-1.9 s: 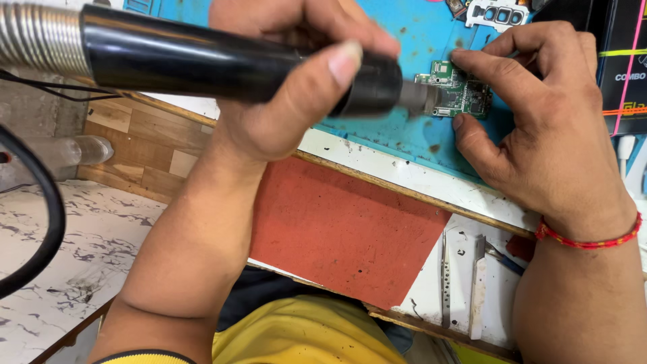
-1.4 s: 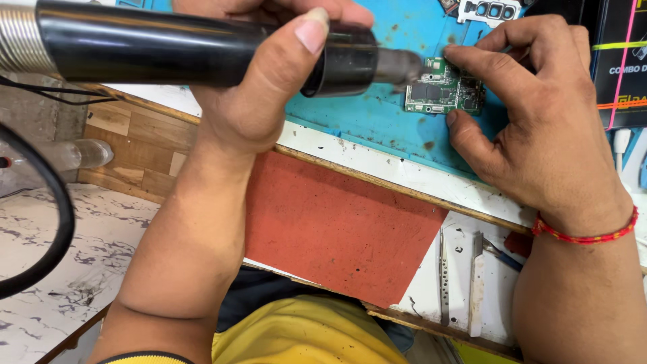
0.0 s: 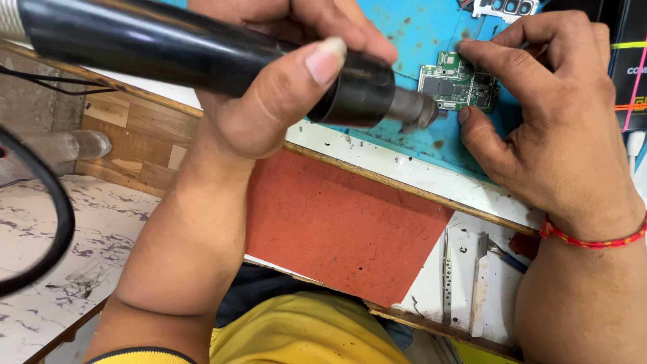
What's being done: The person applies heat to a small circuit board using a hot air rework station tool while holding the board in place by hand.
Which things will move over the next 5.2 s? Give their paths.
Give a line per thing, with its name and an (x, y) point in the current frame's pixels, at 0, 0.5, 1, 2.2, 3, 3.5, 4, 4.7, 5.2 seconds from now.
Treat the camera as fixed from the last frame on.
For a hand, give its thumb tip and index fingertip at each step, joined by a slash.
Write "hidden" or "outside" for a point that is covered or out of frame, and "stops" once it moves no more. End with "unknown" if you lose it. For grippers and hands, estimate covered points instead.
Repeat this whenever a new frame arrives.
black hot air gun handpiece: (214, 56) (200, 46) (225, 51) (219, 39) (229, 42) (226, 40) (227, 45) (221, 46) (235, 46)
left hand: (336, 43)/(351, 45) (327, 19)/(347, 24) (343, 50)/(366, 47) (343, 21)/(360, 25) (351, 32)/(362, 36) (349, 34)/(360, 38) (341, 52)/(348, 52) (343, 51)/(359, 51) (336, 54)/(343, 51)
right hand: (472, 111)/(474, 58) (475, 111)/(477, 58) (475, 111)/(477, 58) (479, 111)/(479, 57) (478, 112)/(478, 57) (482, 113)/(480, 57) (478, 114)/(480, 60) (482, 113)/(482, 59) (477, 126)/(476, 66)

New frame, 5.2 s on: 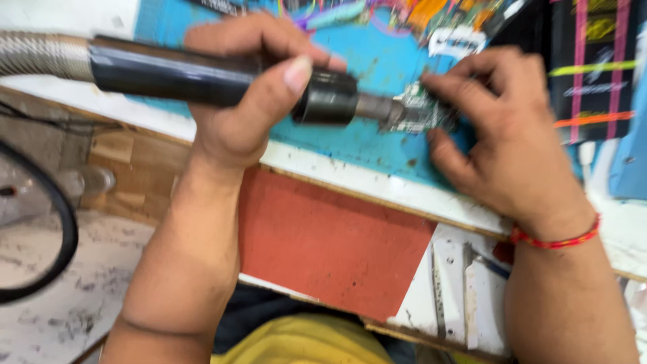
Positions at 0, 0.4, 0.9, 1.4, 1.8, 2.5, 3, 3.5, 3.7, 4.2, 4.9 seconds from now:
black hot air gun handpiece: (220, 81) (238, 90) (234, 91) (224, 82) (231, 92) (239, 99) (229, 94) (233, 88) (231, 88) (242, 95) (243, 100)
left hand: (304, 83)/(313, 80) (306, 64)/(319, 53) (314, 77)/(329, 69) (304, 56)/(320, 58) (311, 89)/(324, 81) (312, 85)/(328, 79) (302, 79)/(319, 68) (311, 85)/(324, 79) (312, 85)/(326, 76) (318, 86)/(329, 71) (323, 93)/(333, 77)
right hand: (441, 137)/(433, 85) (443, 139)/(439, 79) (446, 137)/(441, 76) (449, 135)/(442, 76) (444, 135)/(440, 73) (444, 133)/(438, 74) (443, 133)/(438, 72) (442, 133)/(438, 71) (441, 133)/(437, 72) stops

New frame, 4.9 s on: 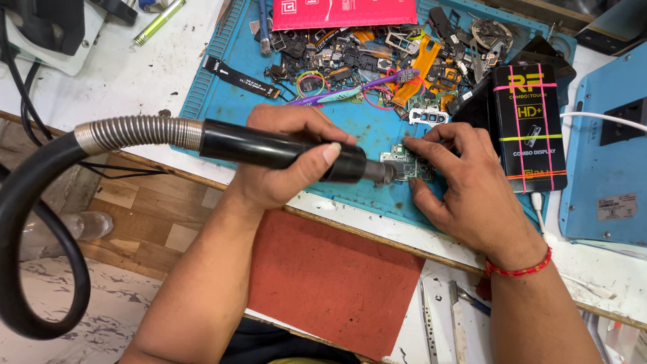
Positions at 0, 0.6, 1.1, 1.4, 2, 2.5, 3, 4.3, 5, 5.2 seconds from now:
black hot air gun handpiece: (278, 152) (256, 161) (248, 163) (254, 163) (246, 157) (250, 158) (251, 158) (264, 172) (267, 173) (254, 165)
left hand: (335, 148)/(340, 140) (301, 142)/(308, 138) (296, 139)/(301, 133) (309, 157)/(312, 146) (295, 139)/(303, 129) (300, 142)/(307, 133) (303, 142)/(308, 133) (309, 146)/(313, 137) (320, 161)/(321, 147) (305, 149)/(309, 138)
right hand: (414, 186)/(408, 142) (407, 184)/(403, 142) (407, 178)/(402, 138) (405, 177)/(403, 137) (403, 176)/(399, 136) stops

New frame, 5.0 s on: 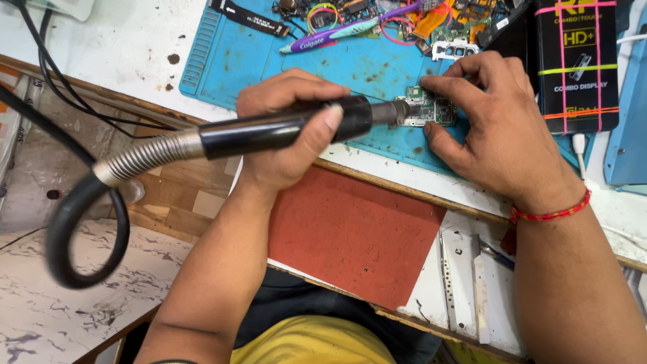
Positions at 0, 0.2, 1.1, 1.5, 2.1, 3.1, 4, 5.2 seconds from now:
black hot air gun handpiece: (281, 129) (266, 121) (265, 120) (265, 122) (279, 140) (268, 128) (283, 129) (281, 133)
left hand: (338, 114)/(339, 98) (320, 101)/(325, 89) (324, 104)/(326, 92) (320, 99)/(322, 88) (324, 112)/(326, 99) (318, 98)/(321, 92) (328, 109)/(328, 98) (329, 104)/(332, 94)

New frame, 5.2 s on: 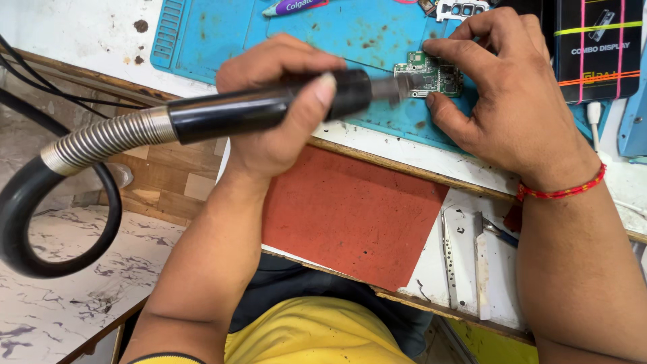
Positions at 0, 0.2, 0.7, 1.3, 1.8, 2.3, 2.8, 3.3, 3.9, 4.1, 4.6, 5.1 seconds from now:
black hot air gun handpiece: (265, 109) (254, 102) (255, 100) (240, 86) (242, 97) (252, 105) outside outside outside outside outside outside
left hand: (320, 72)/(324, 59) (310, 62)/(316, 52) (310, 65)/(313, 55) (309, 63)/(313, 54) (306, 67)/(310, 53) (319, 74)/(317, 57) outside outside outside outside outside outside
right hand: (436, 100)/(431, 47) (435, 95)/(434, 50) (438, 97)/(439, 54) (448, 94)/(449, 52) (439, 98)/(438, 53) (435, 105)/(431, 53) (453, 103)/(451, 41) (450, 103)/(450, 42) (447, 102)/(454, 43) stops

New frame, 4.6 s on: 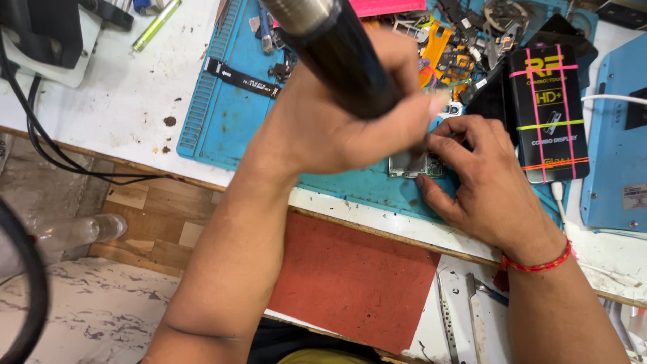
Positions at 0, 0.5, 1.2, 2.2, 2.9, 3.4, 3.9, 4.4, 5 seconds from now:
black hot air gun handpiece: (349, 69) (354, 68) (365, 74) (365, 74) (373, 69) (378, 71) (371, 69) (373, 77) (378, 70)
left hand: (429, 109)/(387, 116) (428, 100)/(388, 107) (427, 97)/(390, 101) (421, 79)/(389, 92) (424, 78)/(392, 93) (425, 90)/(399, 90) (423, 84)/(391, 89) (425, 97)/(393, 98) (426, 89)/(395, 98)

